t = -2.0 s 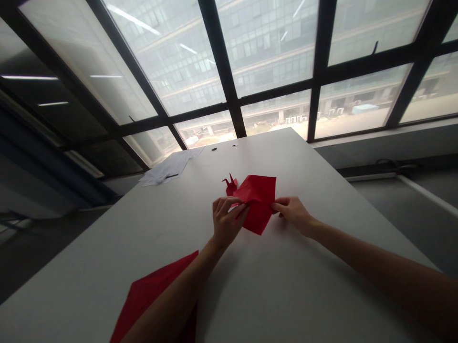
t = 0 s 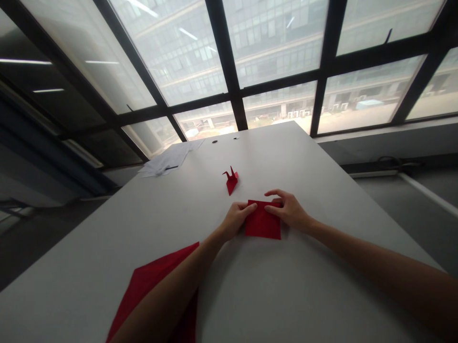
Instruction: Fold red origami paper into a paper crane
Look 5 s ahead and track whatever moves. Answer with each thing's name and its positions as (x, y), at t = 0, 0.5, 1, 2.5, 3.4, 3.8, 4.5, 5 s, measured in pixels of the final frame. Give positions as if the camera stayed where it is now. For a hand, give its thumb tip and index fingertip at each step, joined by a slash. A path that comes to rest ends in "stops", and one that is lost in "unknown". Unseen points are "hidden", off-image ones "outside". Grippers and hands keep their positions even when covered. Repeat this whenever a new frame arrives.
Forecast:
partly folded red paper: (263, 219) (264, 219) (270, 216) (271, 211) (266, 208) (267, 208) (262, 205) (263, 206)
left hand: (257, 204)/(257, 214) (252, 198)/(256, 206) (266, 223)/(276, 210) (261, 214)/(270, 209) (270, 226)/(275, 206) (253, 206)/(251, 194) (262, 213)/(264, 207) (261, 216)/(264, 206)
right hand: (266, 206)/(265, 196) (267, 205)/(265, 196) (275, 193)/(272, 195) (279, 192)/(273, 195) (274, 208)/(270, 207) (272, 209)/(270, 208) (269, 214)/(268, 218) (271, 209)/(266, 200)

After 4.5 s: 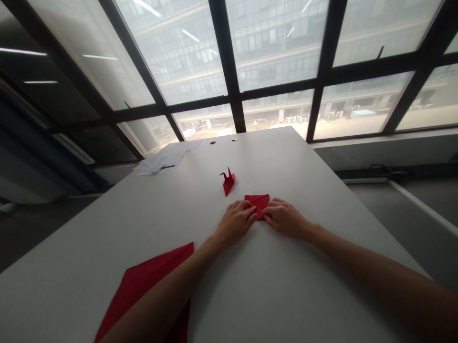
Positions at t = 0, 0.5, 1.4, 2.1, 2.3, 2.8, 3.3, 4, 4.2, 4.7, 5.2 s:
left hand: (257, 215)/(260, 209) (257, 218)/(260, 208) (261, 225)/(261, 211) (258, 219)/(260, 219) (257, 216)/(259, 218) (253, 214)/(260, 208) (256, 217)/(265, 214) (265, 231)/(265, 207) (265, 231)/(264, 208) (255, 220)/(253, 203) (257, 218)/(263, 214)
right hand: (265, 217)/(263, 220) (267, 212)/(262, 203) (268, 213)/(260, 208) (278, 205)/(266, 203) (273, 209)/(265, 210) (270, 209)/(268, 209) (274, 210)/(266, 213) (262, 226)/(263, 205) (266, 218)/(275, 199) (261, 224)/(259, 208) (274, 203)/(269, 205)

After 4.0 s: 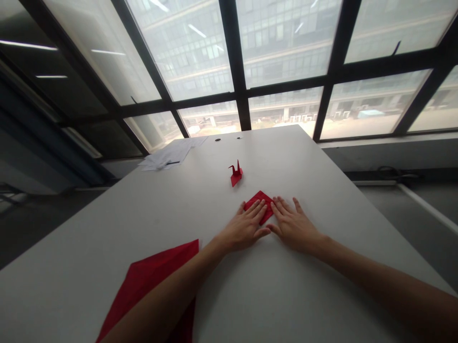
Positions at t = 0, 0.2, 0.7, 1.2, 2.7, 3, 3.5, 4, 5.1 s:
red paper crane: (237, 175) (237, 175) (237, 175) (237, 175) (237, 175) (222, 186) (235, 179) (233, 190) (236, 191)
left hand: (270, 231)/(271, 207) (271, 231)/(270, 207) (260, 220)/(258, 201) (263, 218)/(268, 214) (266, 222)/(270, 215) (266, 222)/(269, 215) (266, 221)/(270, 215) (246, 195)/(236, 182) (237, 189)/(240, 191)
right hand: (267, 226)/(269, 205) (272, 217)/(281, 199) (266, 224)/(265, 207) (280, 202)/(275, 205) (249, 178)/(246, 178) (234, 186)/(236, 187) (247, 174)/(247, 175) (246, 186)/(246, 185) (243, 190)/(245, 193)

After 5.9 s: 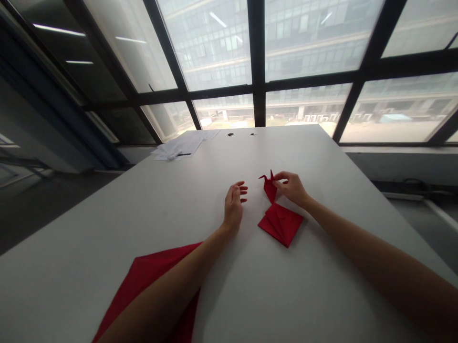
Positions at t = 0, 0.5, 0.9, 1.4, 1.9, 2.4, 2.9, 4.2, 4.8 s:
partly folded red paper: (281, 224) (281, 224) (287, 230) (290, 227) (295, 230) (297, 233) (295, 233) (299, 237) (299, 239)
left hand: (237, 186)/(245, 185) (255, 199)/(259, 195) (286, 239)/(289, 233) (292, 242)/(298, 230) (288, 242)/(295, 235) (284, 240)/(287, 238) (284, 248)/(289, 238) (288, 253)/(299, 248) (287, 249)/(303, 242)
right hand: (273, 180)/(272, 179) (276, 181)/(275, 178) (302, 163)/(297, 159) (303, 243)/(294, 243) (309, 217)/(301, 213) (316, 230)/(299, 224) (315, 239)/(299, 229) (299, 229)/(299, 224) (299, 231)/(292, 214)

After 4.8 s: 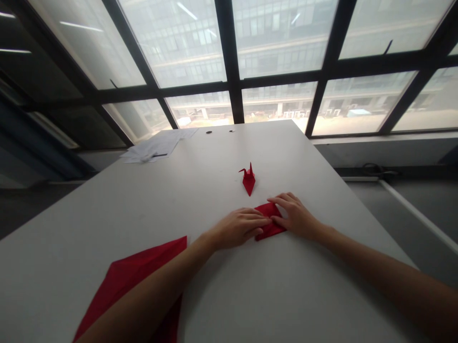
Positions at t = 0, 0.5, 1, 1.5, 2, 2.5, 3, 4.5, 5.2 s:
partly folded red paper: (269, 221) (270, 220) (269, 220) (268, 220) (268, 219) (269, 221) (271, 220) (277, 227) (277, 230)
left hand: (262, 232)/(275, 224) (262, 235)/(271, 232) (261, 233)/(271, 233) (263, 236)/(272, 225) (255, 216)/(255, 218) (261, 234)/(266, 221) (260, 228)/(264, 222) (260, 224)/(263, 224) (263, 217)/(264, 220)
right hand: (273, 216)/(266, 202) (275, 213)/(268, 204) (275, 213)/(268, 194) (272, 216)/(266, 206) (285, 215)/(277, 220) (278, 221)/(271, 216) (282, 219)/(273, 220) (290, 223)/(284, 222) (290, 219)/(285, 217)

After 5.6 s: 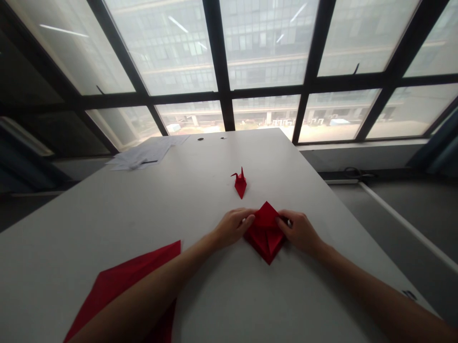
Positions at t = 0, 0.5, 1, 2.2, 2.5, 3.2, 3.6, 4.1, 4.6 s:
partly folded red paper: (267, 232) (262, 231) (266, 238) (269, 243) (267, 244) (264, 238) (268, 227) (270, 230) (264, 233)
left hand: (255, 217)/(262, 215) (253, 215)/(244, 225) (256, 222)/(252, 232) (265, 241)/(268, 224) (262, 230)/(265, 231) (261, 227)/(264, 223) (257, 229)/(270, 219) (260, 232)/(268, 229) (259, 224)/(264, 211)
right hand: (277, 219)/(273, 221) (277, 217)/(269, 221) (277, 218)/(270, 222) (275, 223)/(268, 216) (273, 227)/(266, 228) (273, 228)/(269, 215) (286, 212)/(283, 202) (286, 213)/(282, 203) (275, 222)/(272, 205)

